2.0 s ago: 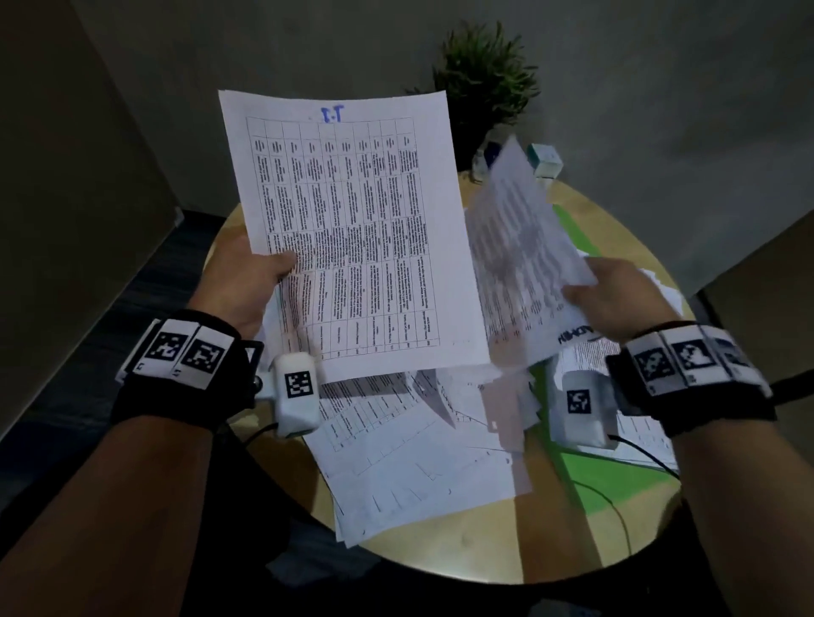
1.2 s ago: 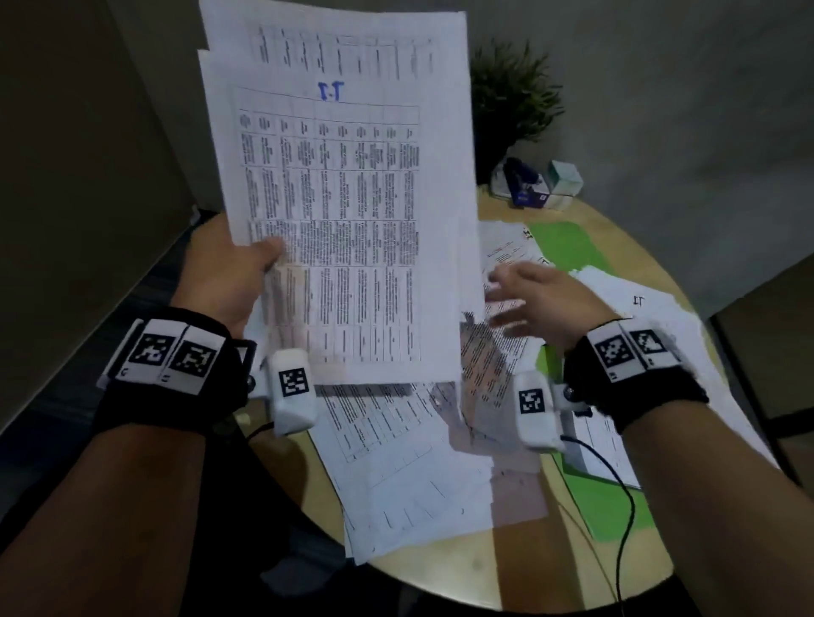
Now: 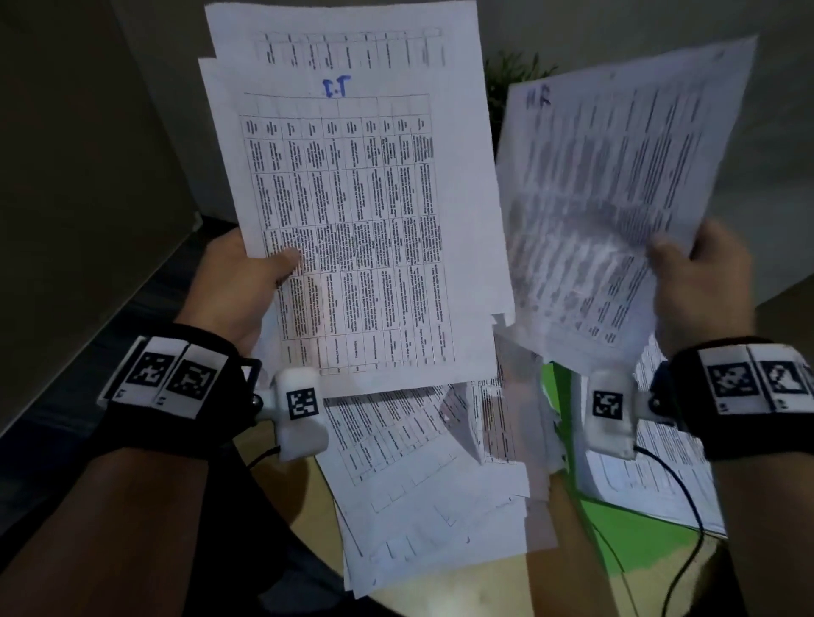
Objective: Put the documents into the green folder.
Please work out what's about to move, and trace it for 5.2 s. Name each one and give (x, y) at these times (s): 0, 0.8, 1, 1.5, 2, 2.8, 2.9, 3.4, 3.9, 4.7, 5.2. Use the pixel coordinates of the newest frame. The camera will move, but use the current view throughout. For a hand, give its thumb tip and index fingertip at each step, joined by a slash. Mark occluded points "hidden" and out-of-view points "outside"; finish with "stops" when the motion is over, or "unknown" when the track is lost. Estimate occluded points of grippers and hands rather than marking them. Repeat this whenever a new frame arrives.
bunch of printed sheets marked IT in blue: (356, 219) (298, 207) (302, 209) (328, 215) (405, 247) (420, 251) (410, 247) (378, 237) (384, 242) (447, 263) (552, 254)
left hand: (297, 250)/(298, 219) (240, 234)/(233, 194) (245, 236)/(237, 194) (266, 247)/(264, 211) (338, 276)/(354, 239) (335, 266)/(335, 222) (319, 265)/(317, 210) (296, 253)/(294, 206) (302, 256)/(299, 209) (342, 275)/(350, 231) (388, 303)/(372, 253)
right hand: (654, 233)/(642, 219) (454, 320)/(469, 341) (442, 370)/(474, 373) (511, 322)/(502, 319) (530, 209)/(518, 168) (526, 277)/(523, 265) (524, 288)/(525, 286) (483, 381)/(526, 368) (538, 341)/(542, 329) (550, 256)/(538, 239) (611, 309)/(632, 275)

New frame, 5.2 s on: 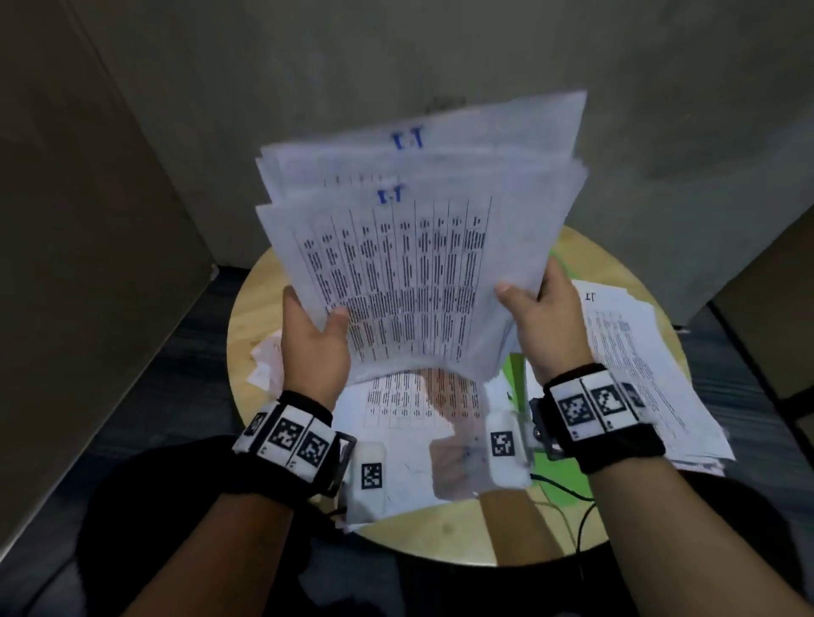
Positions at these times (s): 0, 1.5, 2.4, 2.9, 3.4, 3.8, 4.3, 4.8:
bunch of printed sheets marked IT in blue: (420, 254) (601, 364) stops
bunch of printed sheets with hole-punched top page: hidden (428, 364) (427, 365) (446, 334) (347, 315) (337, 320) (361, 323) (358, 275)
left hand: (339, 306)/(320, 272) (555, 378)/(530, 343) (380, 386)/(361, 361) (377, 384)/(353, 357) (291, 357)/(294, 330) (282, 363)/(288, 330) (300, 363)/(306, 338) (293, 332)/(294, 303)
right hand: (500, 288)/(507, 262) (648, 376)/(668, 383) (451, 394)/(485, 385) (485, 365)/(492, 362) (443, 337)/(458, 341) (451, 373)/(454, 373) (497, 319)/(488, 302) (448, 313)/(445, 325)

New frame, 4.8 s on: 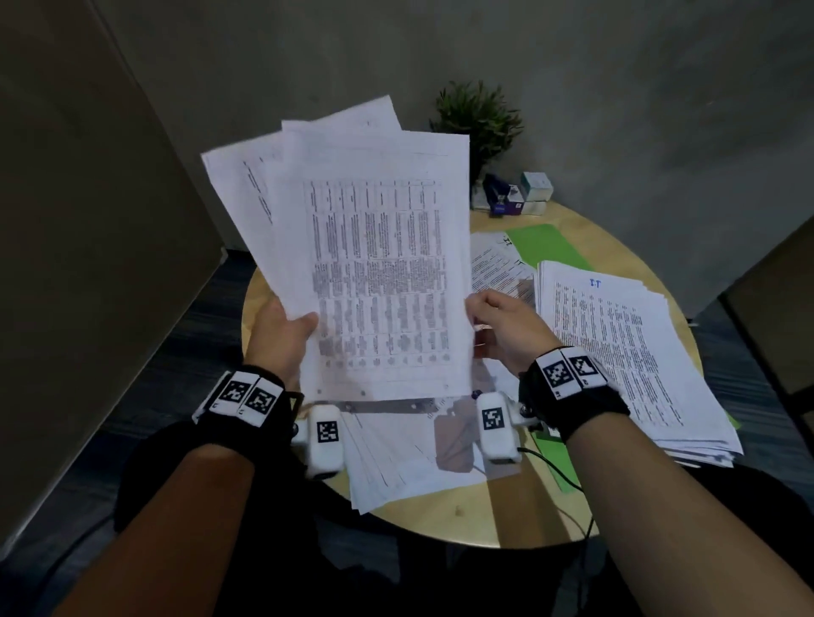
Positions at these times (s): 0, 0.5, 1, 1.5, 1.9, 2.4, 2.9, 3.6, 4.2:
bunch of printed sheets with hole-punched top page: (375, 261) (343, 226) (338, 219) (342, 233) (343, 237) (358, 237) (384, 248) (389, 243) (326, 228)
left hand: (310, 316)/(311, 288) (283, 263)/(283, 235) (280, 261)/(279, 234) (281, 271)/(283, 241) (284, 273)/(288, 247) (298, 267)/(299, 244) (310, 265)/(309, 242) (319, 274)/(326, 252) (272, 262)/(273, 234)
right hand: (464, 300)/(461, 312) (459, 326)/(522, 322) (492, 321)/(488, 331) (523, 331)/(527, 325) (560, 331)/(556, 322) (622, 242)/(628, 236) (642, 198)/(645, 201) (472, 223)/(459, 200) (443, 326)/(492, 310)

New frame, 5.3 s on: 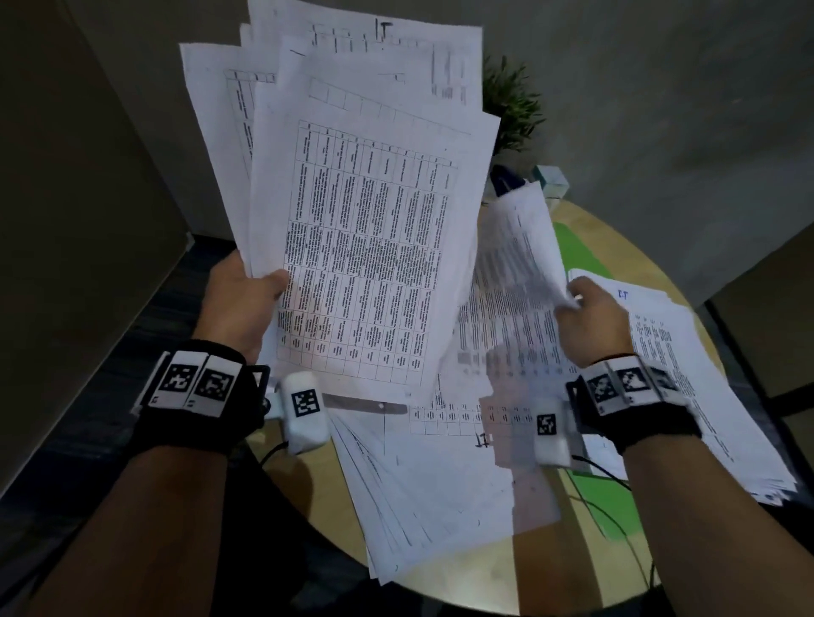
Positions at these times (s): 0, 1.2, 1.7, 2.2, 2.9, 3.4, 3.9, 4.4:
bunch of printed sheets with hole-punched top page: (366, 235) (341, 226) (351, 230) (358, 231) (457, 276) (526, 302) (516, 330) (508, 356)
left hand: (286, 273)/(287, 245) (264, 269)/(258, 229) (270, 269)/(270, 232) (277, 268)/(273, 234) (353, 313)/(363, 278) (413, 344)/(406, 306) (413, 373)/(371, 317) (405, 369)/(395, 338)
right hand: (568, 301)/(559, 292) (480, 366)/(538, 338) (529, 348)/(539, 324) (560, 316)/(558, 307) (631, 233)/(650, 228) (643, 317)/(660, 299) (601, 363)/(620, 319) (582, 385)/(587, 348)

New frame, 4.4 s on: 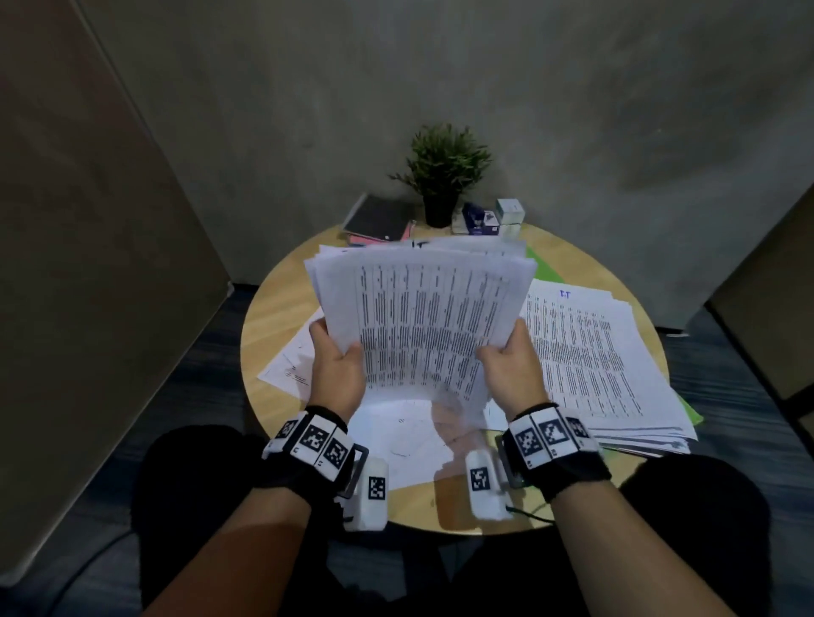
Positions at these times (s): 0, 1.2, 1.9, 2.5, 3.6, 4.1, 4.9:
bunch of printed sheets with hole-punched top page: (422, 328) (568, 351) (577, 343) stops
bunch of printed sheets with black IT and HR labels: hidden (448, 347) (447, 352) (349, 282) (347, 267) (367, 258) (309, 267)
left hand: (352, 342)/(342, 319) (441, 346)/(427, 321) (390, 360)/(392, 354) (297, 310)/(300, 294) (285, 286)/(294, 280) (305, 289)/(312, 270) (268, 292)/(267, 268)
right hand: (483, 349)/(487, 322) (573, 337)/(589, 330) (496, 360)/(504, 357) (461, 339)/(476, 331) (460, 304)/(462, 294) (425, 244)/(424, 241) (420, 363)/(447, 334)

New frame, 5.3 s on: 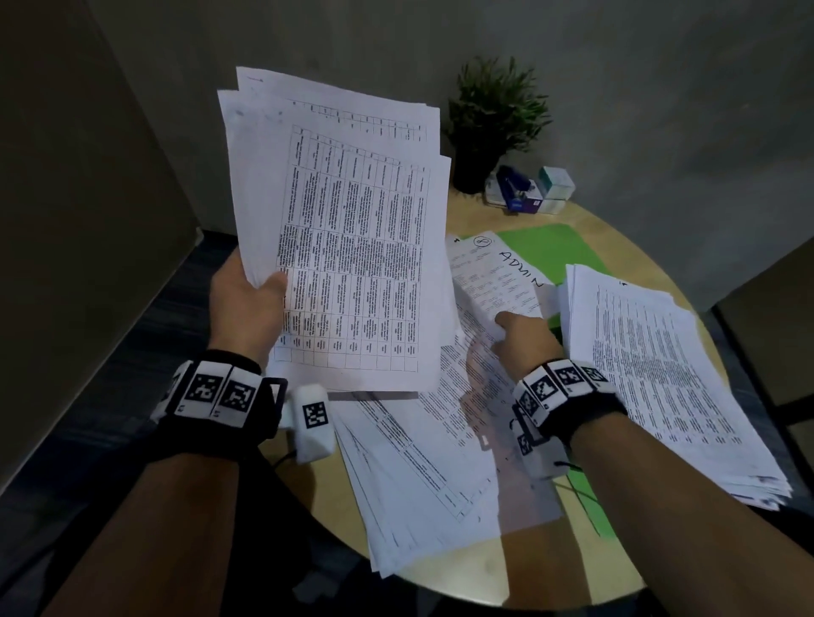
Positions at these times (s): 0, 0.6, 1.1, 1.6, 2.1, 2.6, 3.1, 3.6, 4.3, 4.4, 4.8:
bunch of printed sheets with black IT and HR labels: (341, 242) (399, 257) (336, 246) (374, 234) (341, 248) (329, 237) (395, 265) (466, 255) (527, 355) (540, 343) (492, 337)
left hand: (284, 273)/(282, 238) (323, 283)/(328, 251) (278, 279)/(285, 241) (305, 277)/(302, 230) (284, 278)/(271, 235) (290, 273)/(279, 226) (306, 238)/(314, 227) (387, 288)/(375, 251) (417, 346)/(411, 318) (422, 341)/(415, 314) (409, 401)/(397, 369)
right hand: (503, 342)/(499, 336) (500, 249)/(485, 222) (453, 380)/(478, 342) (516, 327)/(508, 324) (601, 233)/(591, 223) (608, 254)/(610, 246) (456, 306)/(468, 295) (541, 310)/(553, 288) (610, 373)/(619, 358) (623, 369)/(632, 353) (569, 422)/(566, 401)

